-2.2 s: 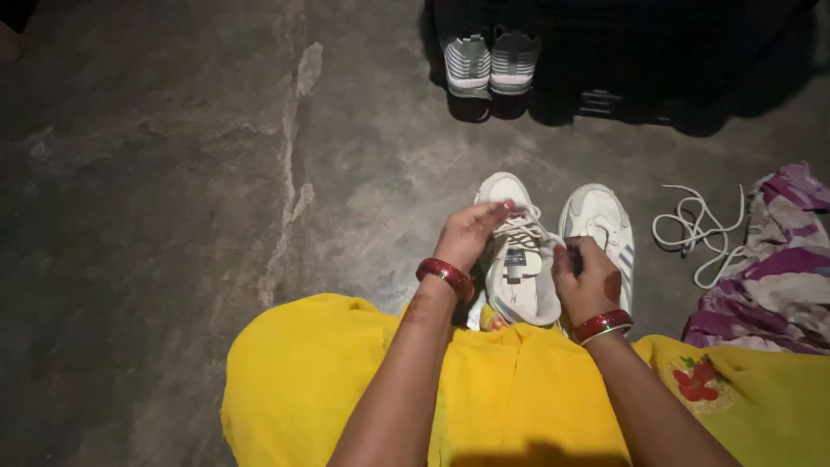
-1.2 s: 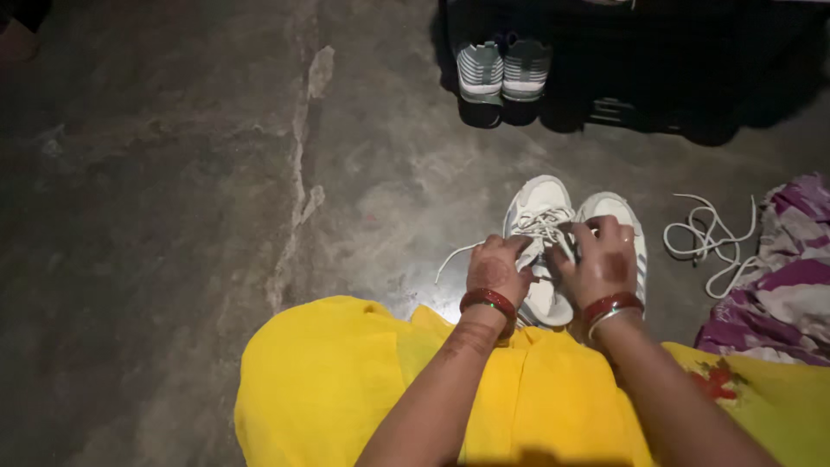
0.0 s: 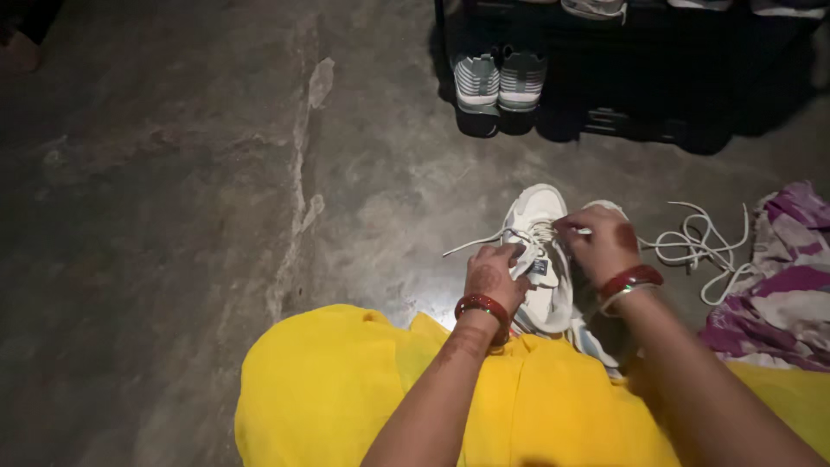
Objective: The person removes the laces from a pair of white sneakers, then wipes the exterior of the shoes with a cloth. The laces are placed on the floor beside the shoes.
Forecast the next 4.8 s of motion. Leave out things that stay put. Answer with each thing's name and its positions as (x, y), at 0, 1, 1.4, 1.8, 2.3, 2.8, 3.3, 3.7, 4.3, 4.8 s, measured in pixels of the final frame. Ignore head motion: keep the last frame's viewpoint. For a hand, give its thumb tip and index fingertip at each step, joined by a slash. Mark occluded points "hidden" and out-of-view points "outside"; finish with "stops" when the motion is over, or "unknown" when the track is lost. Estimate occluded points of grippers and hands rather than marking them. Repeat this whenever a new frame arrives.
white shoelace: (539, 235) (553, 241) (553, 246) (547, 241) (549, 239) (555, 238) (573, 236) (561, 230) (561, 228) (549, 237)
left hand: (525, 283)/(522, 249) (516, 284)/(533, 236) (509, 283)/(549, 249) (510, 281)/(533, 251) (516, 279)/(513, 260) (510, 282)/(511, 255) (547, 280)/(561, 223) (538, 270)/(532, 220) (545, 269)/(527, 218) (525, 246)/(500, 208)
right hand: (565, 230)/(562, 221) (581, 230)/(582, 225) (576, 259)/(573, 248) (556, 246)/(559, 232) (567, 232)/(565, 230) (593, 195)/(591, 185) (602, 199)/(589, 175) (609, 215)/(617, 207) (592, 193)/(601, 177) (576, 248)/(580, 238)

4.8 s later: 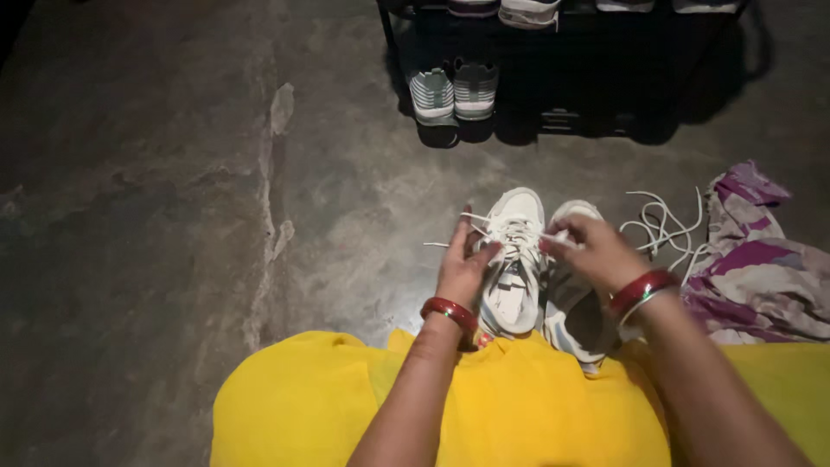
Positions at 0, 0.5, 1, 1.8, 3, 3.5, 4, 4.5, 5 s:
left hand: (497, 248)/(470, 213) (480, 245)/(459, 222) (500, 252)/(463, 218) (502, 278)/(484, 261) (492, 270)/(490, 254) stops
right hand: (543, 246)/(547, 235) (572, 246)/(573, 241) (566, 236)/(567, 208) (521, 269)/(511, 243) (517, 255)/(522, 241) (551, 241)/(544, 232) (532, 249)/(540, 243) (567, 236)/(570, 220) (517, 253)/(511, 239)

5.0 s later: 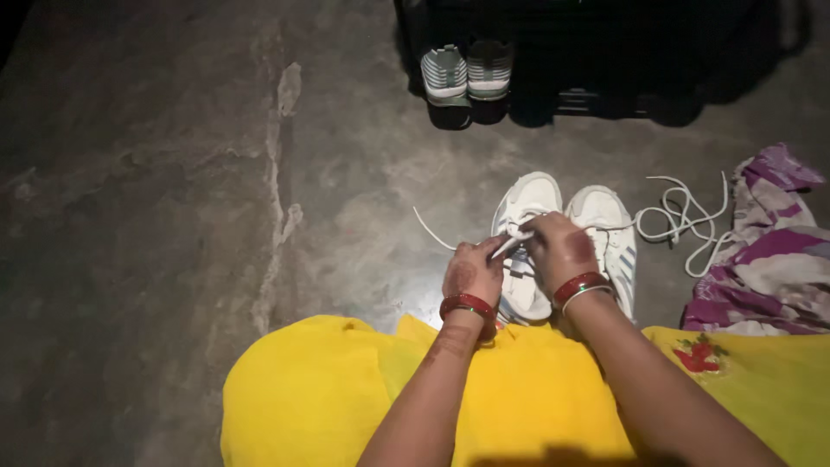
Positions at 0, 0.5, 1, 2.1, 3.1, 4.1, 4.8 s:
white shoelace: (532, 222) (546, 225) (532, 221) (525, 221) (512, 235) (532, 238) (530, 242)
left hand: (500, 258)/(502, 238) (498, 258)/(499, 233) (509, 247)/(503, 234) (498, 258)/(517, 229) (438, 222)/(454, 234) (532, 255)/(523, 245) (508, 264)/(528, 229)
right hand: (529, 240)/(523, 225) (612, 212)/(623, 211) (529, 242)/(533, 230) (535, 253)/(551, 228) (541, 262)/(546, 221) (567, 241)/(571, 223) (542, 256)/(535, 239)

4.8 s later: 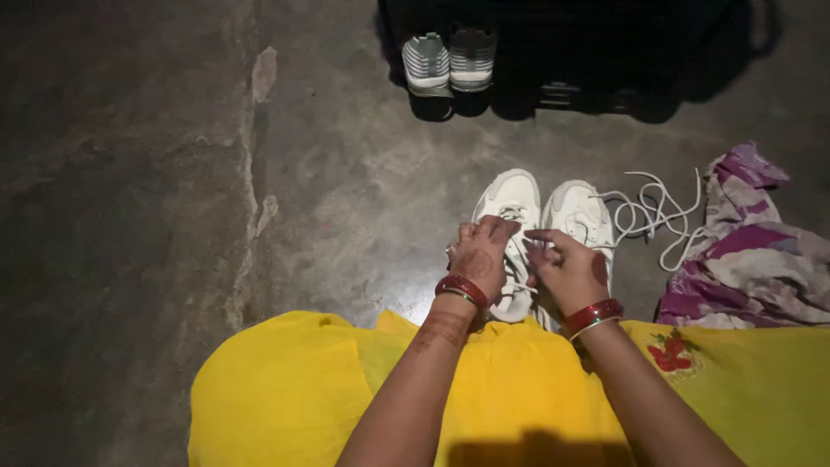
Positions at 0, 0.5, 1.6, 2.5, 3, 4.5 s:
white shoelace: (519, 239) (516, 236) (506, 227) (494, 228) (510, 229) (494, 235)
left hand: (496, 261)/(516, 225) (503, 259)/(507, 227) (490, 222)/(473, 199) (427, 211)/(431, 209) (515, 228)/(508, 219) (432, 212)/(439, 214)
right hand: (530, 252)/(523, 235) (520, 262)/(521, 247) (540, 249)/(547, 240) stops

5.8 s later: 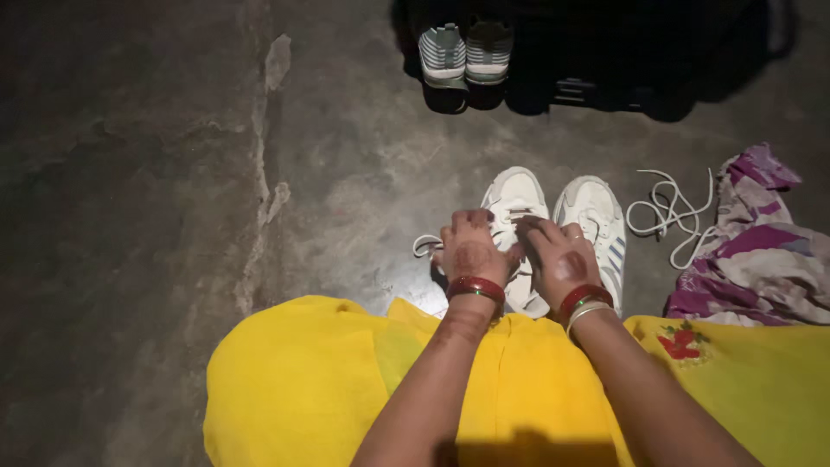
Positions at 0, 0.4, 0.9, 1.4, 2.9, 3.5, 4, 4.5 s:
white sneaker with grey stripes (left foot): (517, 240) (520, 239) (526, 241) (521, 242) (620, 212) (728, 254) outside (828, 291)
white sneaker with grey stripes (right foot): (593, 246) (593, 246) (593, 246) (593, 246) (702, 237) (825, 296) outside outside
white shoelace: (508, 221) (503, 222) (520, 217) (510, 219) (617, 194) (725, 226) outside (825, 267)
left hand: (519, 252)/(489, 217) (502, 244)/(490, 236) (499, 238)/(493, 229) (503, 243)/(500, 233) (600, 261)/(587, 209) (679, 294)/(690, 264) (778, 321)/(786, 290) (790, 347)/(765, 301)
right hand: (540, 260)/(521, 229) (532, 243)/(538, 234) (585, 221)/(580, 231) (528, 235)/(525, 220) (679, 245)/(674, 255) (825, 323)/(802, 322) outside outside

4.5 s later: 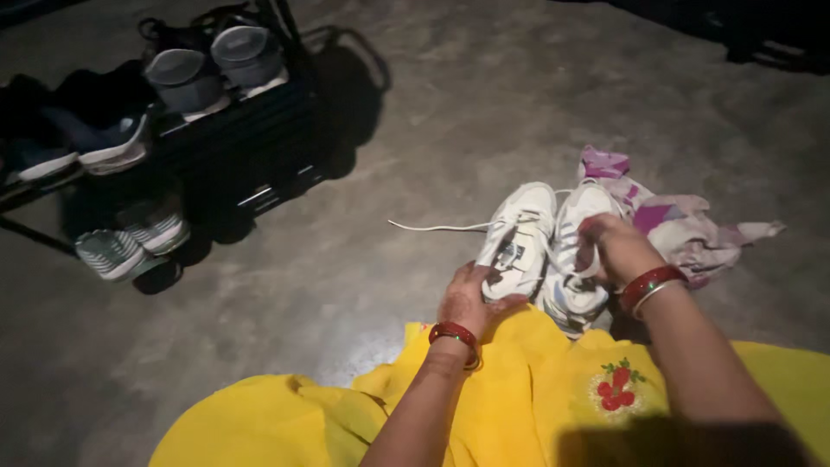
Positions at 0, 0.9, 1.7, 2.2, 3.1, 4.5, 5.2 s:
white sneaker with grey stripes (left foot): (519, 244) (513, 234) (509, 240) (508, 241) (536, 242) (574, 228) (568, 227)
white shoelace: (511, 224) (516, 216) (525, 228) (548, 246) (562, 257) (575, 259) (574, 260)
left hand: (524, 302)/(496, 273) (500, 274)/(480, 256) (500, 295)/(477, 254) (496, 294)/(478, 256) (492, 290)/(495, 250) (525, 252)/(535, 225) (527, 260)/(540, 224)
right hand: (593, 229)/(583, 232) (547, 240)/(548, 224) (582, 218)/(583, 212) (630, 223)/(638, 225) (588, 266)/(572, 245) (590, 201)/(589, 199) (588, 218)/(589, 211)

